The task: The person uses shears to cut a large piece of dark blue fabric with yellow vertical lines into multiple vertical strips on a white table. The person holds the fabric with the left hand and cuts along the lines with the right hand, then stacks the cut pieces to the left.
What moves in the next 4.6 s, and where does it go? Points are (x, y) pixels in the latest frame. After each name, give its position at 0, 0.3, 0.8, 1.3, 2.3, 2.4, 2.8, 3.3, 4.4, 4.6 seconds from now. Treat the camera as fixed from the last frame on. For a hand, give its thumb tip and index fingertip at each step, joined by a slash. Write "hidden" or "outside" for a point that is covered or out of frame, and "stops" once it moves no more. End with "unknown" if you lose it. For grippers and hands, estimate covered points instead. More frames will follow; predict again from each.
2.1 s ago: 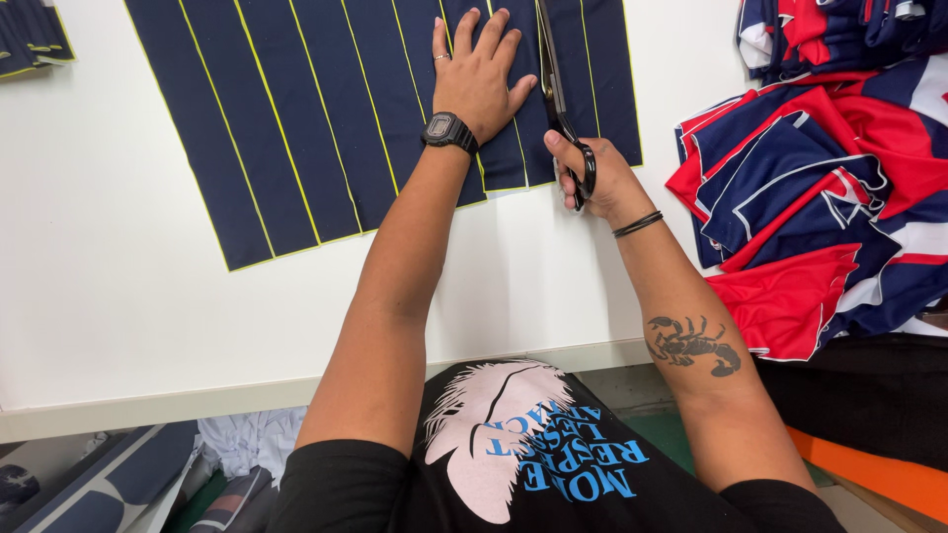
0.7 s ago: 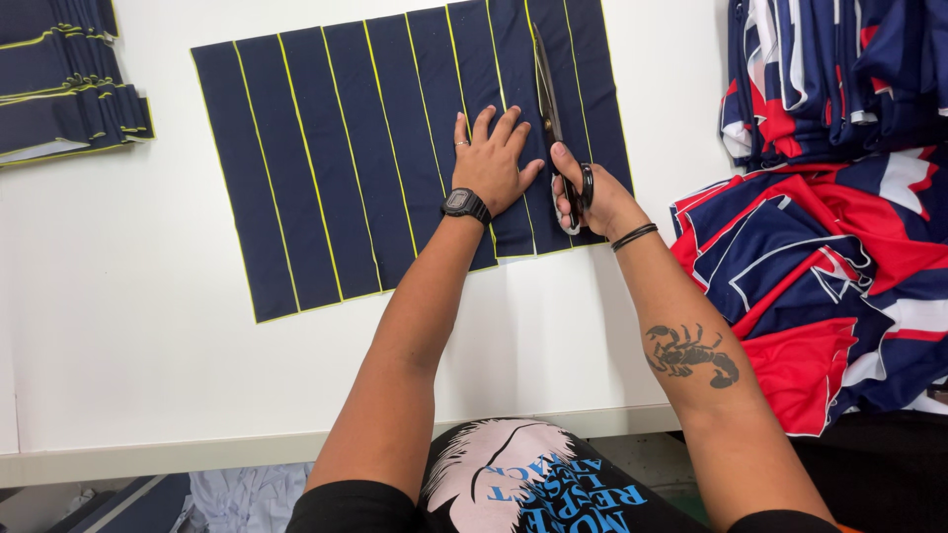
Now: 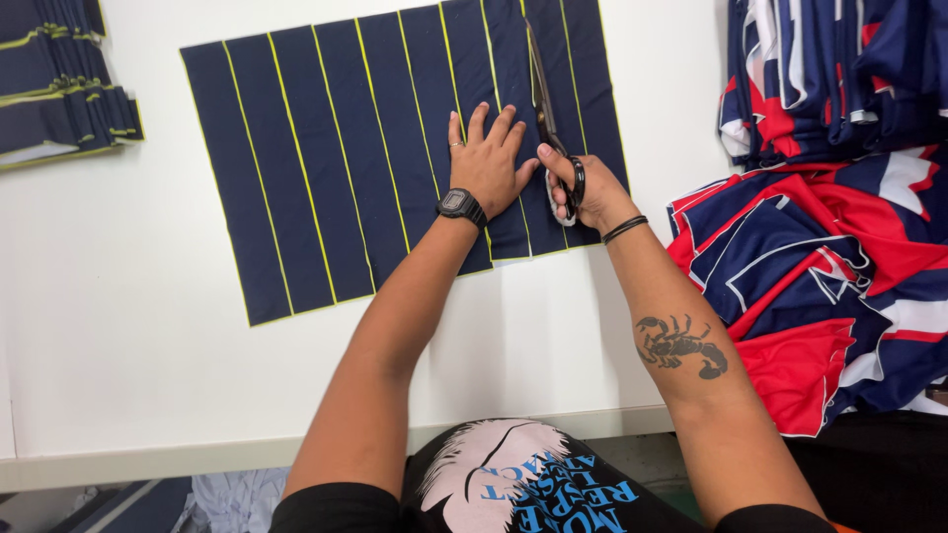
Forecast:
black-handled fabric shears: (547, 130) (546, 120) (542, 100) (542, 100) (538, 81) (555, 93) (646, 358) (623, 350) (615, 326) (613, 324)
left hand: (535, 162)/(520, 121) (527, 92)/(514, 40) (524, 96)/(509, 48) (525, 94)/(510, 46) (525, 96)/(509, 45) (524, 94)/(509, 45) (572, 189)/(571, 170) (565, 251)/(567, 245) stops
right hand: (534, 138)/(547, 178) (545, 121)/(551, 177) (540, 98)/(544, 154) (528, 105)/(545, 148) (529, 74)/(537, 130) (558, 102)/(552, 156) (655, 418)/(638, 425) (630, 384)/(620, 405) (617, 363)/(615, 389) (611, 366)/(614, 392)

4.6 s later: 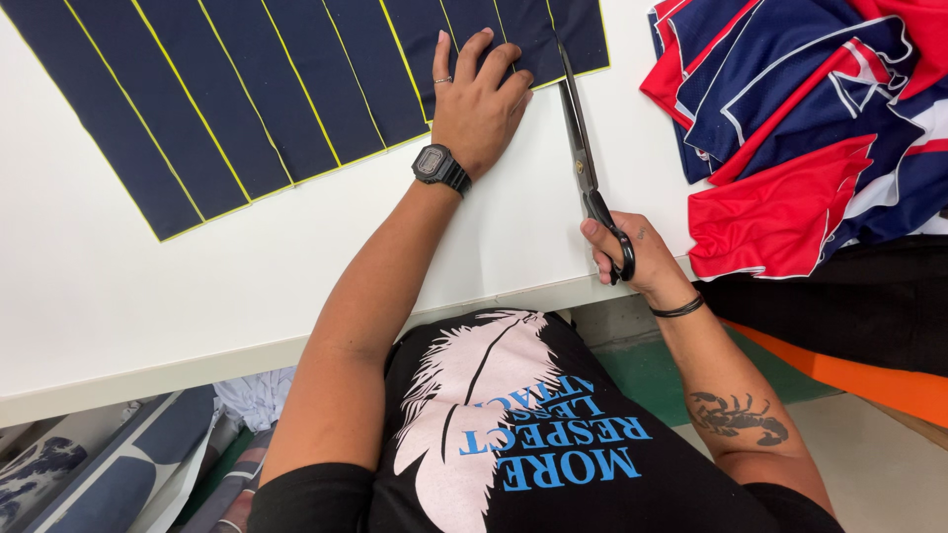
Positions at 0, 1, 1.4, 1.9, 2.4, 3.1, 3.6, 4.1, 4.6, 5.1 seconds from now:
black-handled fabric shears: (585, 172) (584, 139) (579, 141) (567, 126) (553, 109) (573, 129) (573, 134) (576, 110) (574, 95) (574, 94)
left hand: (526, 93)/(525, 81) (530, 97)/(529, 83) (528, 95)/(527, 82) (533, 356)/(586, 330) outside (581, 218)/(600, 230) (530, 71)/(516, 39) (534, 73)/(517, 38) stops
right hand: (584, 221)/(589, 249) (596, 184)/(596, 221) (583, 188)/(589, 220) (554, 111)/(556, 142) (562, 141)/(565, 168) (585, 181)/(580, 192) (590, 183)/(578, 205) (587, 156)/(579, 185) (584, 140)/(580, 172) (584, 139)/(582, 171)

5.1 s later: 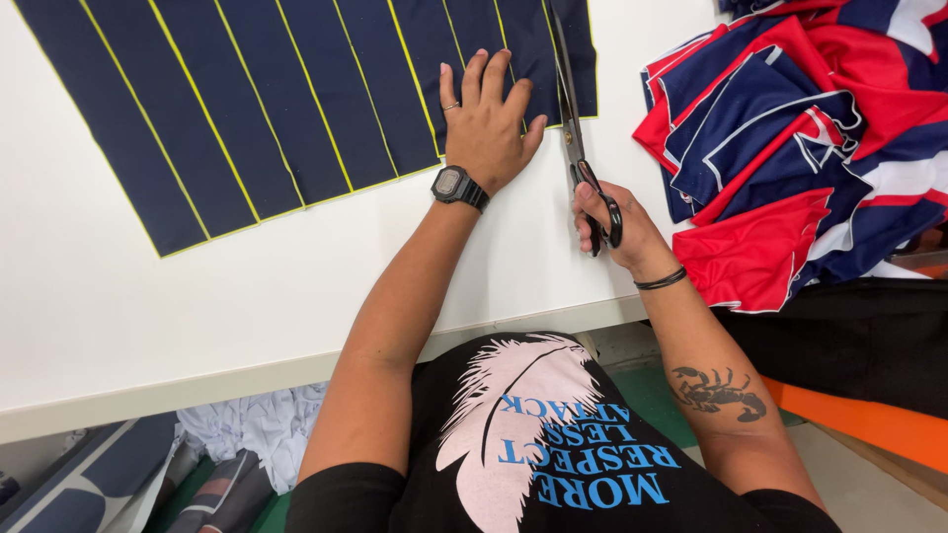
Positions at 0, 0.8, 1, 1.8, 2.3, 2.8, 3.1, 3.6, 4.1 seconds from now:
black-handled fabric shears: (573, 142) (572, 143) (572, 142) (567, 94) (566, 93) (568, 98) (566, 89) (558, 61) (559, 62)
left hand: (539, 121)/(524, 87) (540, 117)/(525, 85) (540, 117)/(525, 84) (543, 117)/(527, 85) (543, 117)/(527, 82) (543, 116)/(528, 83) (529, 22)/outside stops
right hand: (582, 184)/(577, 213) (572, 183)/(575, 213) (570, 184)/(573, 213) (577, 133)/(573, 173) (572, 134)/(573, 172) (561, 138)/(569, 172) (575, 120)/(570, 166) (563, 90)/(562, 137) (551, 98)/(565, 138)

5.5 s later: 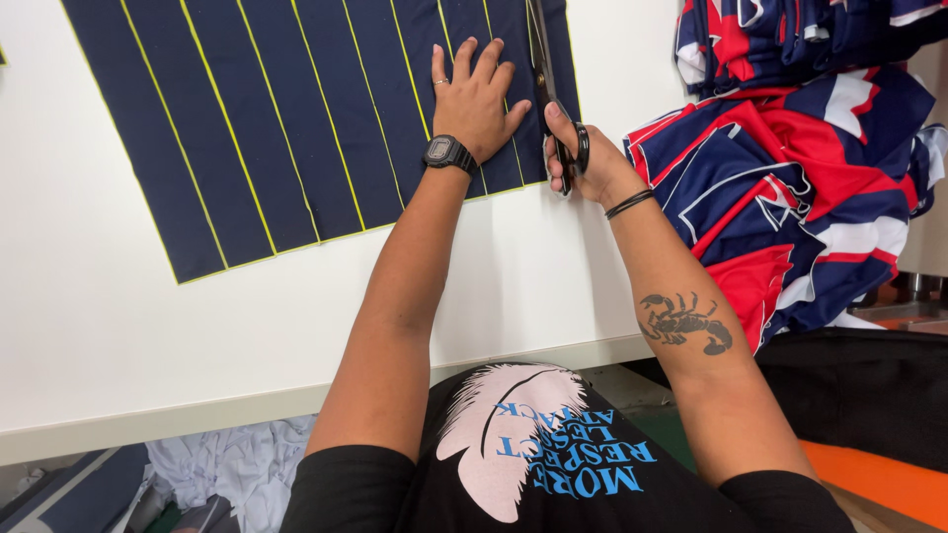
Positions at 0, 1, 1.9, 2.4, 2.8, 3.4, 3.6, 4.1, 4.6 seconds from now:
black-handled fabric shears: (544, 92) (545, 62) (536, 31) (533, 8) outside outside outside outside (641, 248)
left hand: (527, 102)/(510, 60) (518, 32)/(506, 3) (513, 1)/outside (515, 2)/outside (513, 5)/outside (516, 4)/outside (516, 3)/outside (515, 2)/outside (544, 24)/outside
right hand: (547, 97)/(546, 151) (541, 77)/(544, 131) (532, 55)/(540, 106) (531, 28)/(538, 89) (526, 14)/(533, 74) outside/(531, 60) outside/(527, 48) outside/(537, 57) (607, 292)/(639, 296)

